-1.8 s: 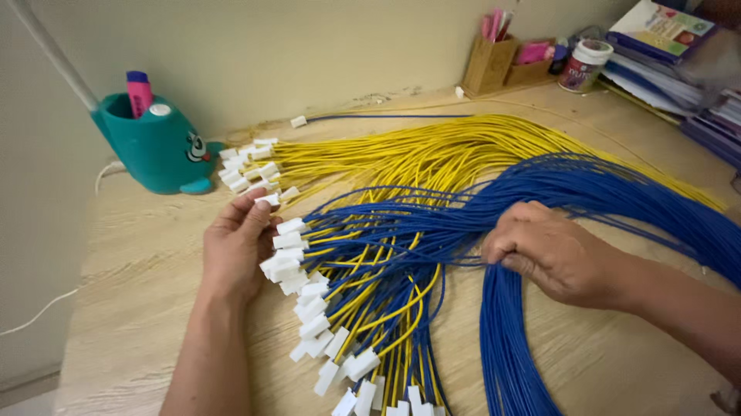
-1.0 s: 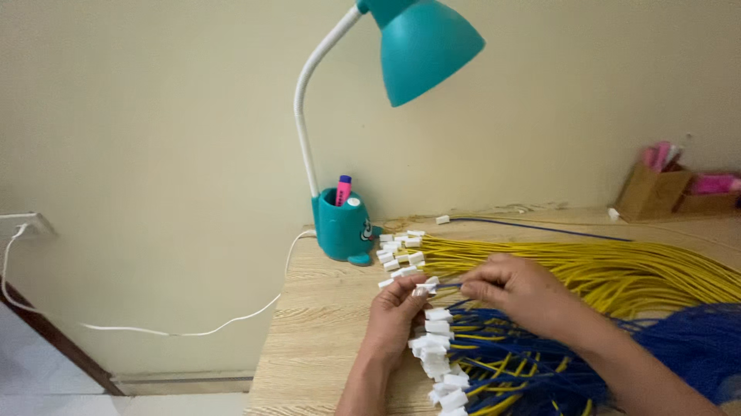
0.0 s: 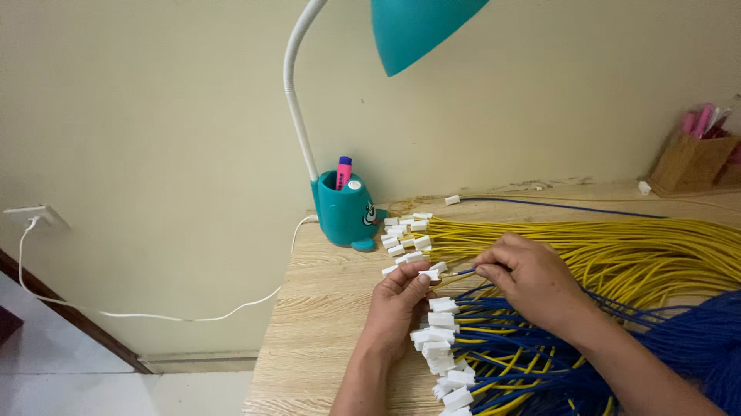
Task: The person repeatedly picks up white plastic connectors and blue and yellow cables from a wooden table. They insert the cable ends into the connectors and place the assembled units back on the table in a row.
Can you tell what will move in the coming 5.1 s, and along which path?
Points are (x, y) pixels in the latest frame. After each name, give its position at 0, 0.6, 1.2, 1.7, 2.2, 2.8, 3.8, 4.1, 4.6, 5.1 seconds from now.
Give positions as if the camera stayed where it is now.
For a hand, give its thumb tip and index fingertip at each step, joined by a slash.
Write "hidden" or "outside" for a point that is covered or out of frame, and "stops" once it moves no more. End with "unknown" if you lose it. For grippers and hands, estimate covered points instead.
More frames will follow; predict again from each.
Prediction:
white connector with yellow cable: (428, 275) (427, 275) (433, 278) (433, 281) (440, 279) (444, 306) stops
blue cable: (467, 272) (462, 271) (454, 275) (449, 279) (458, 272) hidden hidden hidden hidden hidden
blue cable: hidden hidden hidden hidden hidden hidden hidden hidden (634, 399) (466, 251)
left hand: (428, 278)/(427, 267) (426, 278)/(427, 269) (432, 282)/(432, 272) (434, 285)/(434, 277) (424, 279)/(422, 262) (413, 268)/(417, 262) (410, 269)/(404, 255) (411, 269)/(406, 258) (419, 274)/(415, 262) (422, 274)/(418, 264)
right hand: (478, 269)/(475, 266) (472, 269)/(472, 267) (461, 276)/(461, 273) (456, 279)/(453, 280) (466, 268)/(462, 272) (467, 284)/(458, 278) outside outside (664, 367)/(634, 367) (469, 259)/(460, 249)

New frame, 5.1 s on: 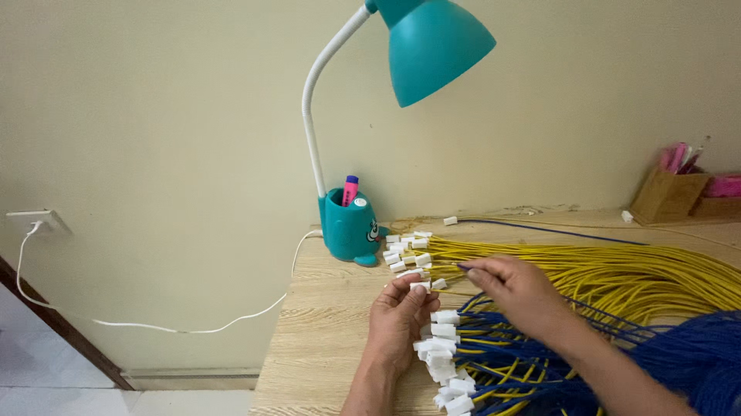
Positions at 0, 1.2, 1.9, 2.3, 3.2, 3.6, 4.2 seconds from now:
white connector with yellow cable: (420, 287) (423, 288) (425, 289) (425, 287) (428, 291) (429, 292) (437, 300)
blue cable: (465, 267) (457, 290) (456, 289) (456, 291) (456, 292) (454, 294) (453, 303)
left hand: (423, 289)/(419, 279) (426, 288)/(423, 280) (424, 287)/(425, 278) (424, 286)/(423, 278) (424, 287)/(426, 279) (431, 288)/(428, 280) (441, 298)/(436, 293)
right hand: (469, 275)/(460, 266) (462, 292)/(462, 292) (464, 291)/(462, 291) (463, 294)/(461, 292) (466, 295)/(463, 294) (463, 295)/(464, 297) (453, 303)/(466, 307)

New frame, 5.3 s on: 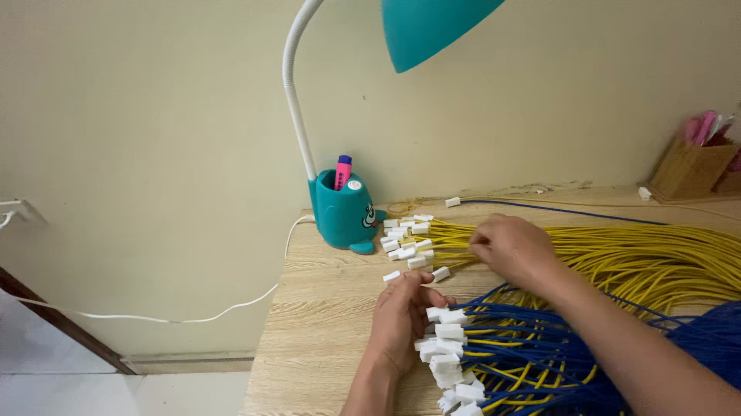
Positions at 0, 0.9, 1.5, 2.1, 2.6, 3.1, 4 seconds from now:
blue cable: hidden hidden hidden hidden outside (485, 255) (471, 277)
right hand: (473, 245)/(474, 251) (589, 352)/(592, 352) outside outside outside (495, 269)/(489, 262) (479, 285)/(471, 279)

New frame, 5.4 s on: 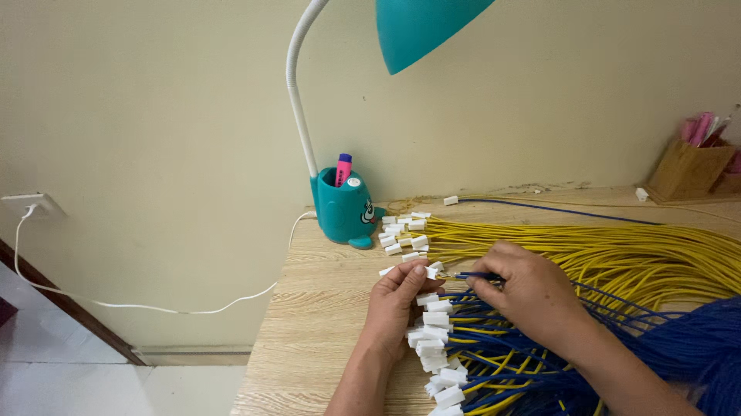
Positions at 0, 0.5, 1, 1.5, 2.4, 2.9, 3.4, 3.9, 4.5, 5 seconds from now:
white connector with yellow cable: (430, 273) (429, 273) (438, 281) (437, 296) (427, 299) (427, 299) hidden hidden hidden hidden
blue cable: hidden hidden hidden hidden hidden hidden hidden (513, 268) (471, 265) (469, 275)
left hand: (424, 268)/(427, 263) (423, 269)/(427, 265) (432, 274)/(434, 276) (437, 289)/(428, 295) (423, 290)/(414, 280) (419, 283)/(411, 272) (430, 271)/(432, 266) (431, 275)/(428, 265) stops
right hand: (472, 282)/(474, 277) (469, 282)/(470, 274) (462, 286)/(464, 278) (459, 283)/(455, 282) (468, 244)/(468, 234) (464, 240)/(468, 241) (487, 268)/(490, 267) (502, 277)/(498, 255) (480, 275)/(475, 270) (484, 279)/(482, 280)

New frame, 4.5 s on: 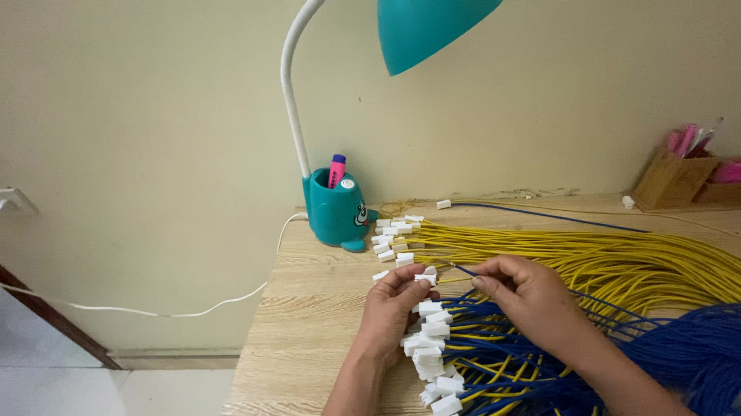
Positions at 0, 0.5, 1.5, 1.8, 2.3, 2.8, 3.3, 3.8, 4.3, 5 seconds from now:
white connector with yellow cable: (425, 280) (426, 279) (427, 279) (427, 280) (426, 281) (429, 284) (431, 291) (431, 299) hidden hidden
blue cable: (467, 272) (464, 281) (462, 287) (463, 288) (464, 287) (461, 288) (454, 288) hidden hidden hidden
left hand: (429, 281)/(425, 270) (430, 283)/(426, 271) (428, 281)/(428, 271) (426, 282)/(428, 269) (425, 283)/(429, 270) (428, 286)/(429, 272) (434, 293)/(432, 283) (426, 280)/(437, 285) (431, 287)/(427, 277) (422, 274)/(419, 266)
right hand: (476, 281)/(471, 276) (480, 286)/(477, 286) (476, 289)/(477, 297) (477, 289)/(477, 297) (478, 288)/(476, 292) (473, 289)/(476, 293) (463, 290)/(468, 291) (460, 253)/(458, 252) (456, 262)/(450, 262) (471, 267)/(469, 265)

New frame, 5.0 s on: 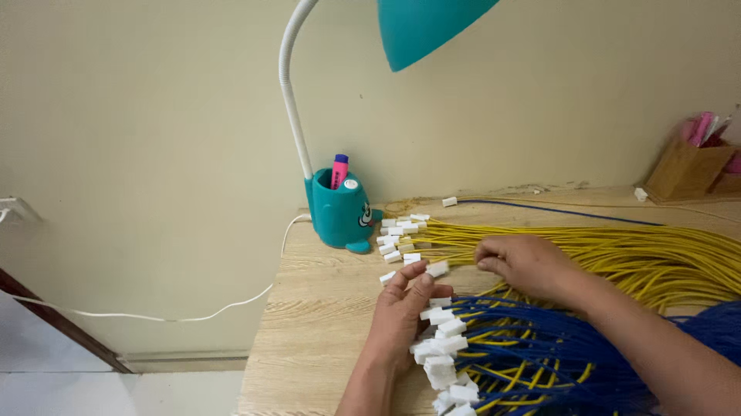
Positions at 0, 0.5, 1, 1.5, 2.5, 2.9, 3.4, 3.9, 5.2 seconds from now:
white connector with yellow cable: (437, 269) (429, 275) (422, 265) (420, 265) (437, 275) stops
blue cable: hidden hidden hidden outside (469, 262) (467, 276) (467, 277) (466, 277) (471, 281)
left hand: (429, 275)/(426, 267) (437, 284)/(433, 267) (430, 276)/(428, 280) (428, 276)/(431, 285) (431, 271)/(434, 273) stops
right hand: (479, 266)/(477, 264) (478, 272)/(479, 275) outside outside (476, 270)/(468, 264) (478, 279)/(471, 277) (479, 281)/(480, 282) stops

